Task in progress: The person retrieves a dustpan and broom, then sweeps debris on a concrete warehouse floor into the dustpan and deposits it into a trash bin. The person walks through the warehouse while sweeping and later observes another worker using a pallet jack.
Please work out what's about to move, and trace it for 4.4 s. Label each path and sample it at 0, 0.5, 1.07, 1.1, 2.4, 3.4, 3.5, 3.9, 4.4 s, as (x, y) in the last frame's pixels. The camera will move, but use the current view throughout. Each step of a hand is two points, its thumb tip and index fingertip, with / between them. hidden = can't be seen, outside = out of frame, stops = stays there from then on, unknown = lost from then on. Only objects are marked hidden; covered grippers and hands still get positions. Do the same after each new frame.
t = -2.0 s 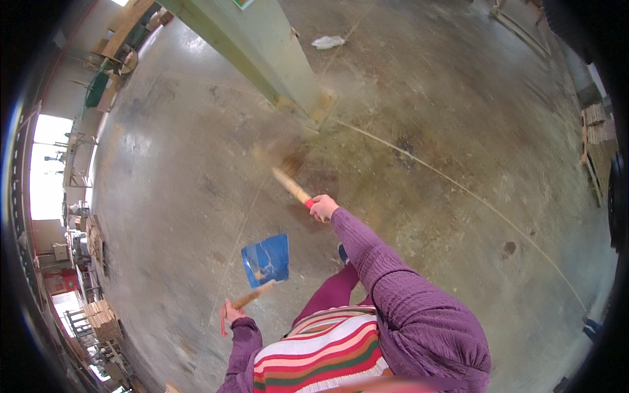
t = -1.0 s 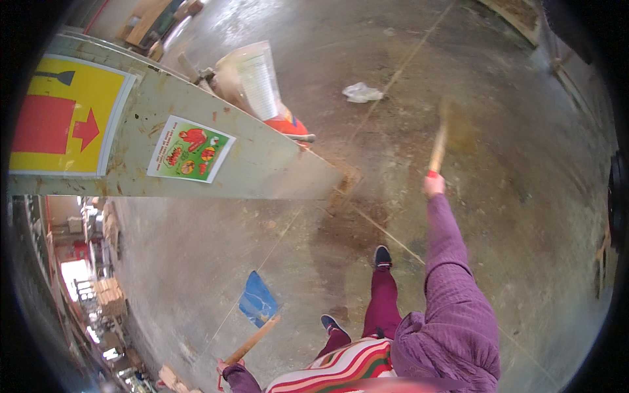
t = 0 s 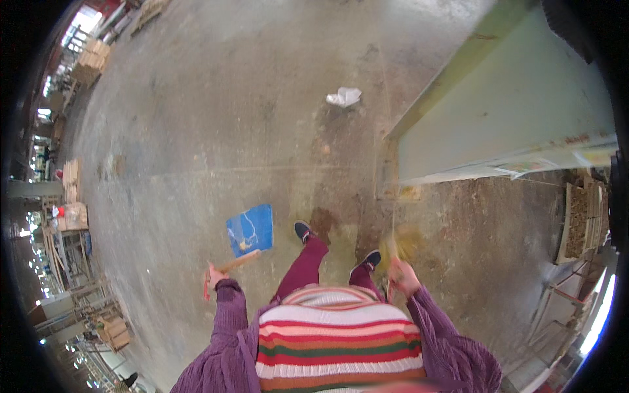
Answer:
straw broom with red-banded handle: (400, 248) (294, 80) (325, 48) (323, 43) (365, 162) (312, 80) (308, 62) (371, 77) (284, 9)
blue dustpan with wooden handle: (250, 232) (220, 221) (228, 157) (229, 152) (244, 122) (209, 141) (209, 128) (217, 81) (226, 91)
left hand: (208, 259)/(213, 266) (182, 257)/(186, 262) (180, 186)/(188, 198) (180, 181)/(188, 193) (205, 126)/(205, 134) (167, 141)/(168, 151) (168, 131)/(170, 142) (177, 103)/(179, 111) (191, 118)/(197, 126)
right hand: (396, 262)/(396, 264) (318, 124)/(317, 116) (336, 64)/(336, 65) (335, 58)/(335, 59) (358, 221)/(364, 215) (302, 111)/(309, 109) (308, 97)/(315, 93) (357, 112)/(366, 108) (308, 24)/(308, 27)

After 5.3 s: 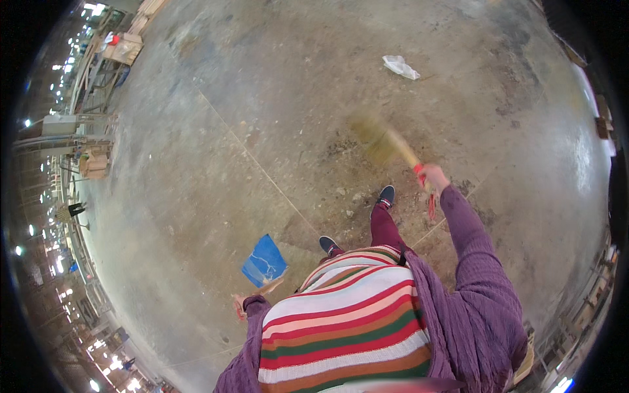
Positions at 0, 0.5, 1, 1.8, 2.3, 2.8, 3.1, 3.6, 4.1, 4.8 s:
straw broom with red-banded handle: (395, 140) (322, 122) (372, 96) (208, 154) outside (178, 46) (226, 4) outside (161, 20) outside
blue dustpan with wooden handle: (264, 263) (266, 249) (254, 261) (262, 227) (238, 192) (193, 111) (172, 69) (167, 46) (173, 37) (148, 41)
left hand: (226, 292)/(233, 296) (234, 298)/(243, 302) (227, 306)/(237, 314) (243, 287)/(254, 294) (201, 238)/(215, 259) (159, 152)/(167, 168) (135, 104)/(141, 109) (134, 67)/(137, 80) (142, 60)/(145, 66) (134, 54)/(136, 61)
right hand: (418, 174)/(419, 174) (378, 169)/(375, 162) (413, 123)/(411, 123) (242, 145)/(241, 144) outside (205, 37)/(207, 41) (246, 6)/(248, 7) outside (178, 9)/(180, 11) outside

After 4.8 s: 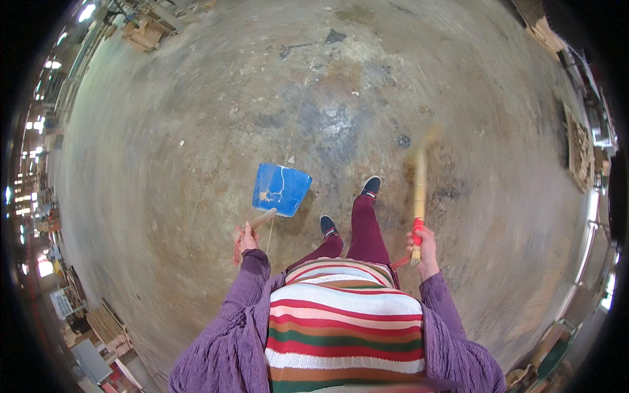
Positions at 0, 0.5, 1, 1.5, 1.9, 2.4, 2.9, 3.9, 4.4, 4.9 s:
straw broom with red-banded handle: (421, 182) (310, 90) (339, 52) (367, 19) (401, 14) (414, 2) outside outside outside (170, 2)
blue dustpan with wooden handle: (280, 191) (295, 165) (295, 138) (313, 70) (342, 23) (376, 5) (382, 6) (272, 7) (233, 25) (175, 70)
left hand: (247, 220)/(244, 223) (258, 198)/(253, 205) (263, 153)/(259, 165) (296, 72)/(285, 84) (320, 26)/(311, 33) (358, 0)/(346, 5) outside/(353, 7) (259, 14)/(260, 21) (224, 37)/(230, 39) (166, 79)/(172, 80)
right hand: (418, 229)/(419, 224) (330, 114)/(328, 111) (466, 125)/(465, 130) (401, 48)/(397, 47) (413, 33)/(411, 35) (506, 85)/(503, 88) (445, 8)/(444, 9) outside outside outside

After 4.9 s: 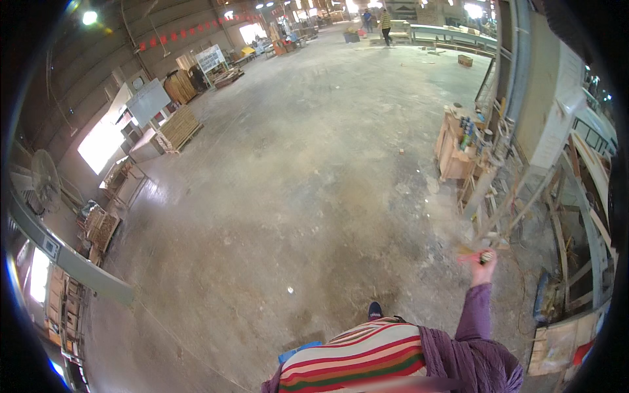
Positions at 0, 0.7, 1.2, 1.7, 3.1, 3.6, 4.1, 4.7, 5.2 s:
straw broom with red-banded handle: (476, 258) (348, 160) (341, 142) (329, 123) (299, 76) (298, 74) (295, 64) (294, 59) (295, 54)
blue dustpan with wooden handle: (298, 351) (279, 223) (260, 165) (256, 137) (251, 101) (252, 89) (256, 82) (261, 72) (267, 64)
left hand: (268, 357)/(266, 365) (238, 227)/(238, 236) (234, 166)/(236, 172) (235, 138)/(236, 143) (242, 100)/(241, 104) (244, 89)/(243, 92) (247, 82)/(248, 84) (255, 72)/(255, 73) (260, 64)/(260, 65)
right hand: (492, 247)/(489, 251) (353, 157)/(353, 160) (340, 139)/(340, 139) (332, 117)/(331, 119) (300, 75)/(300, 75) (297, 75)/(297, 75) (296, 62)/(295, 63) (294, 58)/(294, 59) (298, 51)/(297, 52)

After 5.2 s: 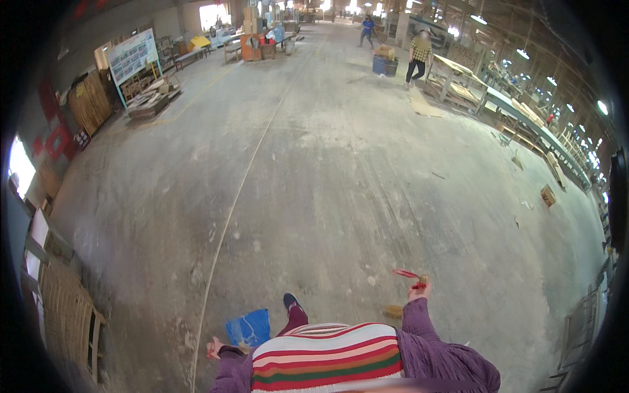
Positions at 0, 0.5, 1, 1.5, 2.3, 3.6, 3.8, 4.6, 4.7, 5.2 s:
straw broom with red-banded handle: (413, 292) (397, 216) (350, 122) (343, 102) (326, 61) (334, 50) (337, 50) (347, 42) (349, 42) (354, 43)
blue dustpan with wooden handle: (249, 330) (247, 215) (255, 145) (264, 107) (278, 75) (301, 52) (304, 51) (323, 46) (326, 46) (331, 43)
left hand: (206, 329)/(209, 336) (216, 206)/(212, 216) (236, 137)/(233, 146) (246, 100)/(240, 103) (265, 70)/(264, 73) (293, 48)/(290, 49) (297, 46)/(295, 47) (317, 42)/(315, 43) (319, 42)/(317, 43) (324, 39)/(323, 40)
right hand: (430, 281)/(425, 282) (403, 209)/(401, 211) (359, 117)/(357, 118) (349, 99)/(347, 99) (328, 61)/(327, 61) (338, 50)/(337, 49) (341, 50)/(340, 49) (351, 42)/(350, 42) (352, 42)/(352, 42) (357, 43)/(356, 43)

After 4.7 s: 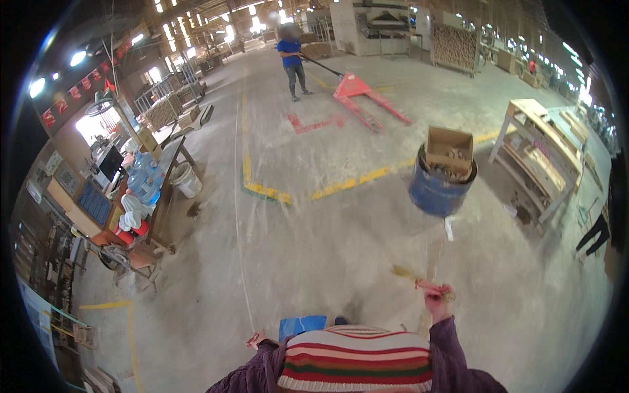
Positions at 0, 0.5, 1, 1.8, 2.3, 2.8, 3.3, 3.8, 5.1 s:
straw broom with red-banded handle: (419, 281) (403, 208) (354, 130) (345, 104) (338, 90) (335, 106) (306, 120) (318, 139) (463, 186)
blue dustpan with wooden handle: (301, 327) (291, 238) (289, 183) (284, 131) (301, 115) (325, 106) (330, 116) (364, 138) (452, 171)
left hand: (259, 329)/(256, 335) (255, 241)/(253, 246) (259, 183)/(258, 187) (271, 131)/(268, 132) (287, 113)/(287, 112) (317, 97)/(317, 100) (335, 101)/(336, 101) (373, 122)/(374, 124) (448, 169)/(448, 168)
right hand: (444, 283)/(443, 289) (414, 199)/(409, 199) (366, 129)/(365, 131) (350, 101)/(347, 101) (342, 93)/(340, 94) (333, 107)/(330, 107) (305, 124)/(303, 123) (309, 139)/(308, 139) (450, 182)/(449, 185)

